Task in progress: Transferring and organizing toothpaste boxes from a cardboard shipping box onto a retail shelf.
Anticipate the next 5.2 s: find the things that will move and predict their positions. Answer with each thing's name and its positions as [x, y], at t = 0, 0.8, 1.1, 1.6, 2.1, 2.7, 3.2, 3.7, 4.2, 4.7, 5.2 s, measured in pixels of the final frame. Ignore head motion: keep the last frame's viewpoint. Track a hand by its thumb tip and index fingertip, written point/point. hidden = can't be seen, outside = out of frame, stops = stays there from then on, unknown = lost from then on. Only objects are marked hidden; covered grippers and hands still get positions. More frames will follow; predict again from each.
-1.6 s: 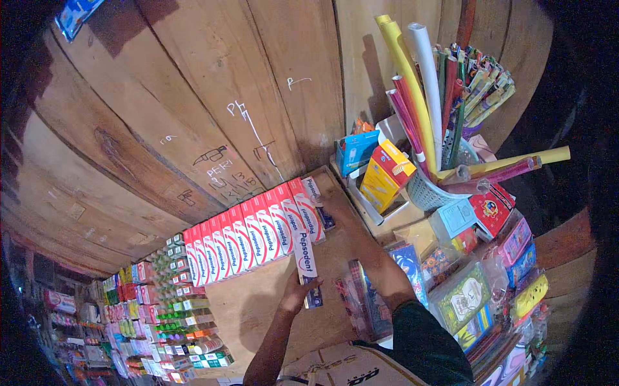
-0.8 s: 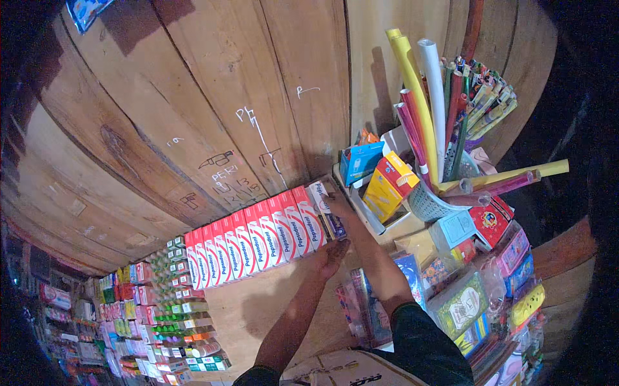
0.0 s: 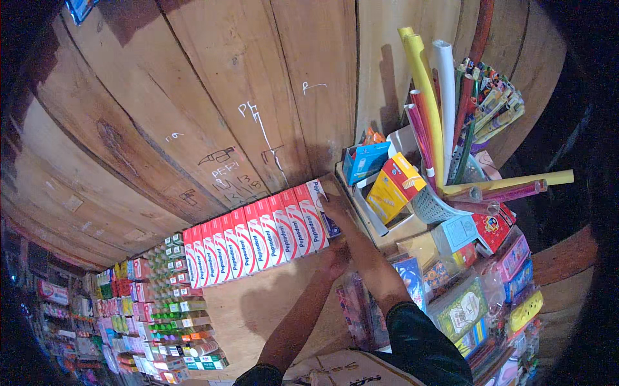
left hand: [343, 238]/[350, 236] [310, 297]/[320, 289] [303, 325]/[310, 321] [292, 380]/[294, 380] outside outside outside outside outside stops
right hand: [319, 192]/[321, 190] [349, 221]/[343, 215] [336, 302]/[330, 295] [301, 377]/[297, 374] outside outside outside outside outside outside outside

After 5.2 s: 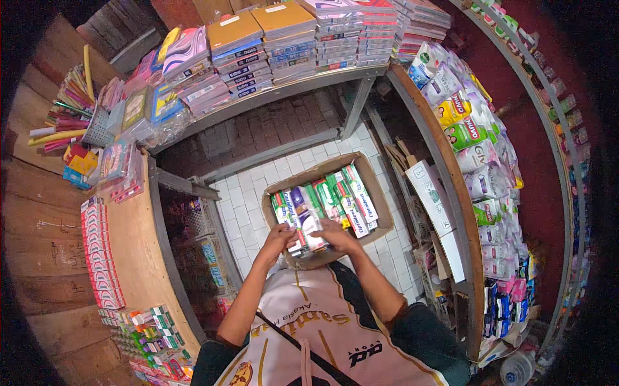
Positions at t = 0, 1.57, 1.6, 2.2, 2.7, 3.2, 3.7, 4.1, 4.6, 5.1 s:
white and purple Pepsodent box: [307, 218] [281, 231] [282, 231] [282, 231] [281, 231] [282, 231] [282, 230] [274, 233] [262, 243] [266, 246]
left hand: [293, 229]/[291, 225] [293, 237]/[289, 229] [292, 236]/[289, 229] [293, 236]/[289, 228] [293, 237]/[289, 227] [293, 237]/[288, 226] [293, 236]/[291, 228] [284, 238]/[285, 230] [271, 245]/[272, 238] [276, 248]/[277, 241]
right hand: [313, 236]/[312, 225] [321, 227]/[316, 201] [321, 227]/[316, 201] [321, 221]/[314, 200] [321, 220]/[315, 204] [336, 213]/[334, 194] [332, 213]/[330, 203] [324, 219]/[323, 206] [310, 222]/[323, 218] [317, 222]/[322, 218]

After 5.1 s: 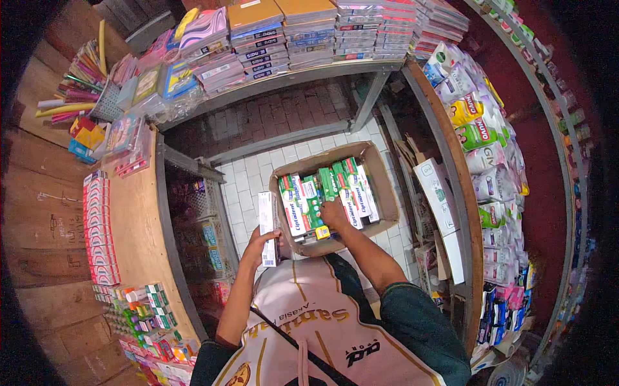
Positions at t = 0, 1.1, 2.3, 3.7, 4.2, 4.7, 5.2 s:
white and purple Pepsodent box: [267, 229] [278, 222] [222, 232] [140, 213] [114, 185] [115, 188] [123, 196]
green Closeup toothpaste box: [316, 207] [315, 223] [239, 235] [144, 199] [116, 171] [102, 161] [107, 172]
left hand: [277, 231]/[278, 226] [289, 222]/[289, 217] [232, 230]/[237, 220] [141, 209]/[141, 203] [107, 183]/[114, 179] [106, 189]/[114, 183] [115, 196]/[123, 191]
right hand: [318, 210]/[324, 206] [315, 232]/[314, 210] [240, 254]/[246, 221] [144, 209]/[145, 200] [119, 177]/[115, 170] [102, 166]/[102, 163] [107, 174]/[108, 170]

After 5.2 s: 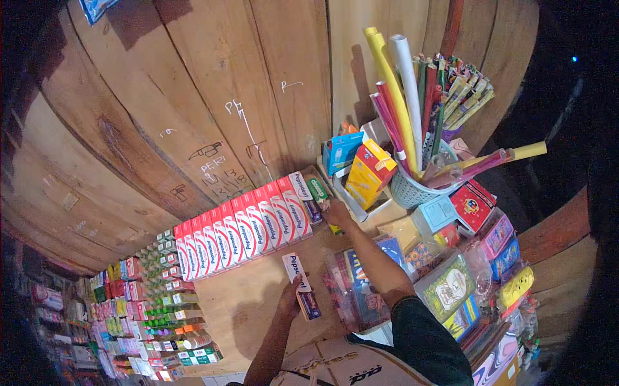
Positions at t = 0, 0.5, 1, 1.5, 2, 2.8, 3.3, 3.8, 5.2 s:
white and purple Pepsodent box: [302, 286] [297, 286] [302, 283] [297, 280] [313, 242] [323, 195] stops
left hand: [298, 276]/[308, 276] [294, 274]/[303, 275] [300, 274]/[306, 275] [298, 272]/[302, 271] [309, 229]/[314, 230] [330, 222]/[336, 216] [332, 225]/[336, 218] [323, 222]/[331, 217] [290, 368]/[296, 366]
right hand: [323, 209]/[328, 203] [321, 203]/[326, 195] [323, 197]/[324, 191] [318, 196]/[321, 188] [323, 201]/[323, 196] [317, 177]/[321, 179] [318, 176]/[322, 178] [311, 176]/[316, 177] [300, 375]/[302, 369]

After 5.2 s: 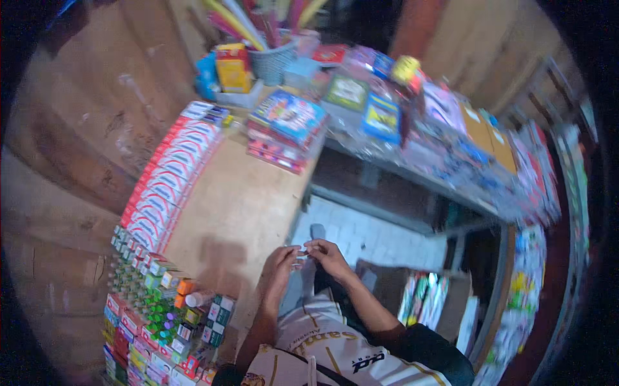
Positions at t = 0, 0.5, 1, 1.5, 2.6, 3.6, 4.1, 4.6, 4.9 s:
white and green Ciptadent box: hidden [404, 296] [404, 296] [404, 296] [404, 296] [411, 308] [410, 310] [411, 308] [415, 309]
white and green Ciptadent box: hidden [442, 304] [442, 304] [433, 297] [428, 304] [422, 304] [423, 304] [424, 306] [421, 308]
left hand: [294, 251]/[299, 248] [351, 303]/[355, 302] [399, 316]/[399, 315] [406, 316]/[405, 318] [410, 309]/[406, 310] [407, 301]/[402, 299] [409, 302]/[403, 298] [413, 302]/[406, 297] [417, 307]/[408, 299]
right hand: [310, 250]/[306, 246] [369, 307]/[366, 303] [417, 322]/[416, 317] [425, 306]/[441, 291] [417, 311]/[418, 305] [413, 311]/[423, 305] [412, 312]/[425, 303] [418, 311]/[415, 305] [415, 317]/[417, 301]

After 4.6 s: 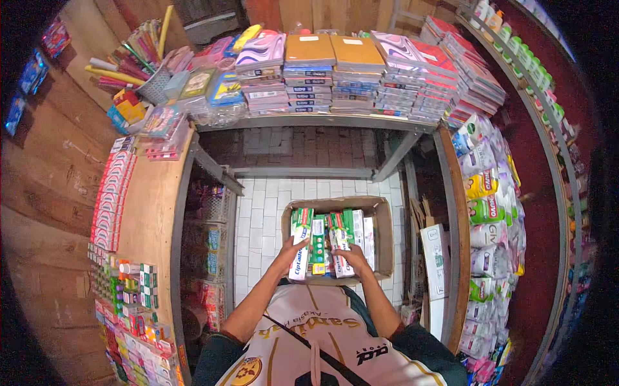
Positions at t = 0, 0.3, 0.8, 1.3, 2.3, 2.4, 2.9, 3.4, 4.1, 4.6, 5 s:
white and green Ciptadent box: [301, 244] [297, 243] [251, 254] [200, 257] [153, 233] [151, 234] [149, 234] [147, 238] [140, 242] stops
white and green Ciptadent box: [339, 245] [328, 247] [290, 243] [213, 251] [153, 219] [152, 216] [151, 209] [138, 208] stops
left hand: [308, 239]/[307, 236] [308, 243]/[302, 236] [271, 256]/[257, 245] [217, 255]/[210, 248] [172, 239]/[174, 237] [174, 238]/[171, 241] [173, 235]/[171, 238] [176, 243]/[178, 242] [164, 239]/[167, 240] [158, 237]/[162, 237] [166, 235]/[170, 236]
right hand: [335, 253]/[337, 248] [321, 258]/[335, 242] [290, 257]/[292, 242] [223, 265]/[224, 252] [166, 230]/[163, 224] [165, 226]/[163, 223] [166, 215]/[157, 204] [148, 239]/[144, 232] [140, 242]/[136, 236] [134, 246]/[129, 239] [135, 244]/[131, 236]

